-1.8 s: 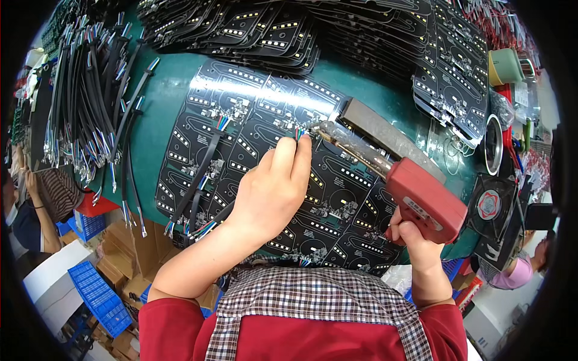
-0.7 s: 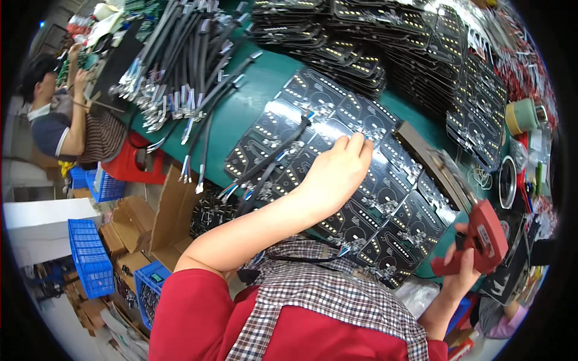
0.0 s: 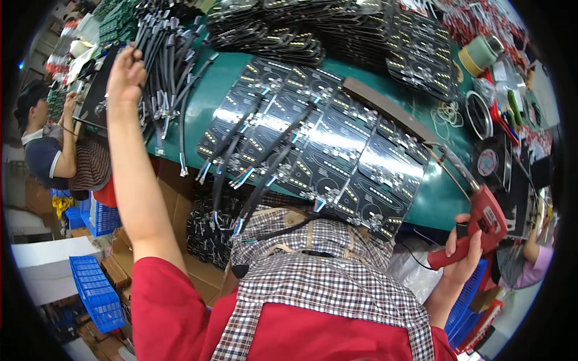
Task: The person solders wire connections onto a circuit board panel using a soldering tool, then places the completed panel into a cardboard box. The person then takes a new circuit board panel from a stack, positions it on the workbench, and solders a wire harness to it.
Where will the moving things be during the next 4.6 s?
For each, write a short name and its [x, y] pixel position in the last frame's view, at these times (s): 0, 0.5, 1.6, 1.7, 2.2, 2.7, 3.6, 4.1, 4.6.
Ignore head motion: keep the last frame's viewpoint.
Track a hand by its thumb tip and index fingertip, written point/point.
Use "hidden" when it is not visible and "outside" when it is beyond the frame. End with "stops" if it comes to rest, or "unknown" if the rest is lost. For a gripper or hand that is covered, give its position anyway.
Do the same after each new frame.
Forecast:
red soldering gun: [480, 212] [449, 214] [416, 204] [416, 206] [420, 211] [410, 217] [422, 184] stops
black wire harness: [143, 99] hidden [294, 208] [294, 208] [293, 212] hidden hidden hidden hidden
left hand: [129, 49]/[133, 43] [315, 169]/[329, 156] [332, 183]/[339, 162] [332, 182]/[339, 163] [330, 186]/[337, 168] [333, 188]/[347, 163] [320, 175]/[322, 161] [316, 180]/[328, 159] [321, 178]/[327, 163]
right hand: [479, 231]/[476, 207] [443, 238]/[446, 210] [412, 223]/[407, 207] [410, 229]/[408, 209] [410, 234]/[411, 206] [398, 238]/[409, 206] [418, 199]/[411, 179] [419, 202]/[412, 181] [420, 203]/[414, 182]

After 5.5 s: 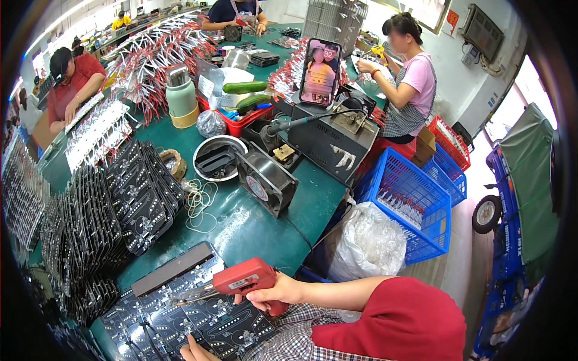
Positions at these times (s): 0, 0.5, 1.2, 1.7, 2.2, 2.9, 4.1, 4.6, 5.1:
red soldering gun: [240, 279] [240, 279] [240, 279] [239, 280] [239, 279] [239, 279] [248, 292] [259, 298] [263, 302]
right hand: [249, 296]/[233, 286] [249, 296]/[232, 286] [249, 296]/[232, 285] [248, 298]/[232, 286] [248, 298]/[232, 286] [248, 297]/[233, 288] [264, 314]/[245, 288] [272, 321]/[255, 294] [276, 326]/[259, 300]

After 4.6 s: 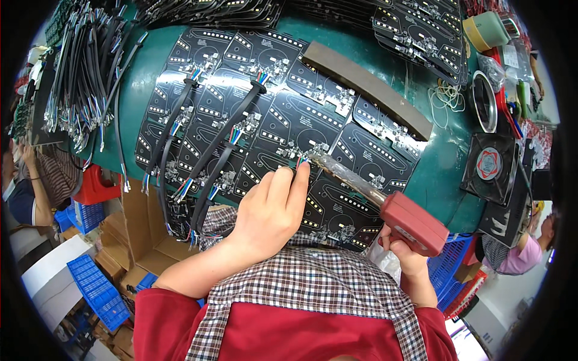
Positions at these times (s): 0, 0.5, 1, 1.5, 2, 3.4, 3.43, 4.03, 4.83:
red soldering gun: [399, 215] [392, 220] [397, 218] [410, 221] [436, 208] [433, 161] [434, 160] [429, 158] [429, 157]
black wire harness: [256, 212] [255, 212] [257, 212] [258, 213] [260, 228] hidden hidden hidden hidden
black wire harness: [114, 90] [114, 90] [114, 90] [114, 90] [114, 90] [282, 178] [282, 175] stops
left hand: [287, 190]/[300, 167] [289, 192]/[301, 165] [289, 194]/[303, 166] [293, 191]/[306, 163] [210, 126]/[200, 99] [307, 143]/[323, 117] stops
right hand: [386, 247]/[391, 203] [374, 249]/[387, 211] [380, 248]/[384, 217] [392, 252]/[397, 211] [426, 235]/[427, 197] [429, 193]/[419, 157] [430, 193]/[420, 158] [426, 189]/[418, 159] [425, 190]/[418, 157]

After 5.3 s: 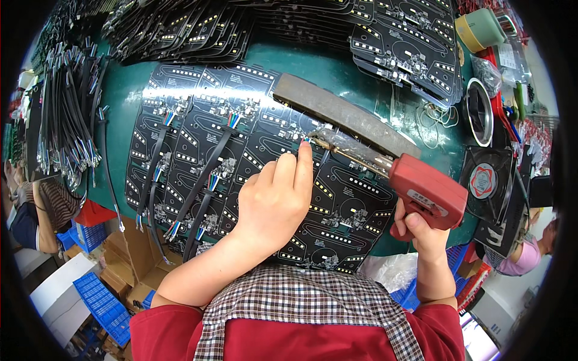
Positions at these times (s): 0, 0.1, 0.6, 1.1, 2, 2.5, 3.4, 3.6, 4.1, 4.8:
red soldering gun: [413, 183] [411, 186] [418, 190] [408, 193] [408, 195] [450, 209] [397, 240] [382, 237] [408, 246] [362, 273]
black circuit board panel: [256, 169] [256, 169] [256, 169] [256, 169] [256, 169] [256, 169] [248, 151] [240, 153] [249, 155] [249, 155]
long gray metal bar: [349, 113] [349, 113] [349, 113] [349, 113] [349, 113] [349, 113] [349, 118] [338, 122] [345, 131] [345, 131]
black wire harness: [268, 204] [269, 204] [268, 205] [270, 204] [270, 204] [272, 203] [276, 177] [258, 176] [235, 169] [235, 169]
black wire harness: [107, 169] [107, 169] [107, 169] [107, 169] [107, 169] [107, 169] [107, 169] [107, 169] [129, 142] [251, 268]
left hand: [292, 174]/[305, 146] [292, 175]/[303, 146] [291, 175]/[304, 145] [294, 174]/[306, 145] [299, 173]/[310, 148] [300, 173]/[310, 145] [276, 236]/[285, 205] [258, 237]/[268, 204] [126, 96]/[118, 89] [274, 248]/[278, 244]
right hand: [404, 222]/[401, 190] [399, 223]/[402, 191] [411, 226]/[407, 190] [392, 228]/[398, 187] [394, 227]/[401, 192] [433, 243]/[436, 194] [379, 264]/[400, 225] [361, 263]/[378, 224] [391, 268]/[405, 231] [351, 297]/[359, 261]

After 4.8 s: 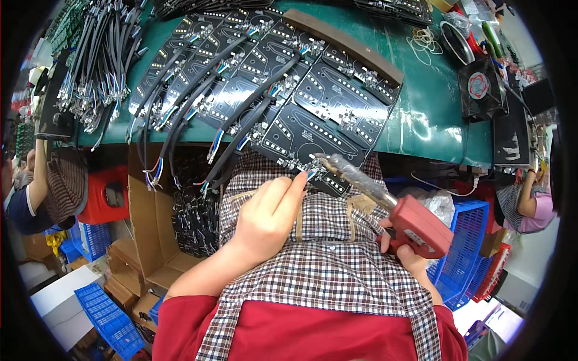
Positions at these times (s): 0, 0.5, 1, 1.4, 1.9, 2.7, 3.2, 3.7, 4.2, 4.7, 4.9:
red soldering gun: [406, 217] [399, 221] [400, 222] [399, 222] [401, 222] [376, 230] [398, 203] [408, 176] [403, 196] [398, 223] [394, 230]
left hand: [298, 193]/[303, 175] [293, 197]/[300, 176] [296, 195]/[303, 176] [295, 199]/[302, 172] [293, 199]/[302, 171] [269, 208]/[278, 190] [265, 205]/[275, 189] [257, 208]/[267, 193] [265, 208]/[276, 192] [274, 212]/[286, 197] [279, 213]/[284, 197]
right hand: [401, 249]/[398, 208] [382, 254]/[391, 210] [385, 254]/[392, 211] [378, 250]/[387, 219] [390, 254]/[394, 215] [357, 254]/[375, 220] [385, 235]/[387, 204] [400, 206]/[399, 176] [394, 227]/[395, 197] [385, 255]/[395, 217] [374, 263]/[384, 223]

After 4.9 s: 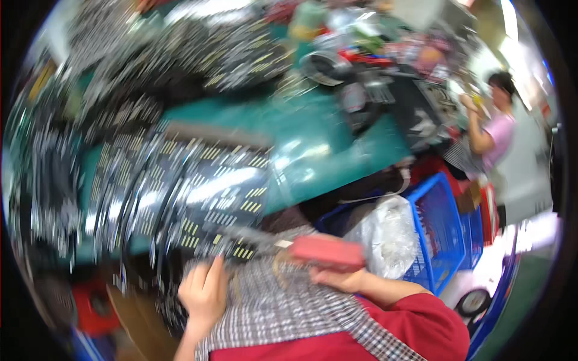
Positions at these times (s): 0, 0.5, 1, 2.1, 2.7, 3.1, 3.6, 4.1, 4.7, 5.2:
red soldering gun: [314, 249] [329, 248] [328, 251] [329, 260] [335, 261] [328, 262] [337, 259] [340, 215] [344, 193] [340, 191]
black wire harness: hidden hidden hidden hidden hidden hidden hidden hidden [62, 192] [63, 155]
left hand: [222, 272]/[219, 259] [223, 268]/[221, 255] [222, 266]/[220, 253] [221, 267]/[221, 254] [223, 265]/[222, 252] [224, 267]/[225, 253] [228, 270]/[227, 250] [158, 237]/[156, 225] [70, 159]/[63, 157] [65, 121]/[66, 109]
right hand: [312, 280]/[304, 248] [329, 277]/[320, 240] [327, 282]/[317, 260] [324, 293]/[317, 265] [326, 289]/[322, 277] [323, 291]/[317, 260] [327, 286]/[322, 262] [341, 238]/[334, 216] [342, 211]/[338, 192] [340, 215]/[332, 193]

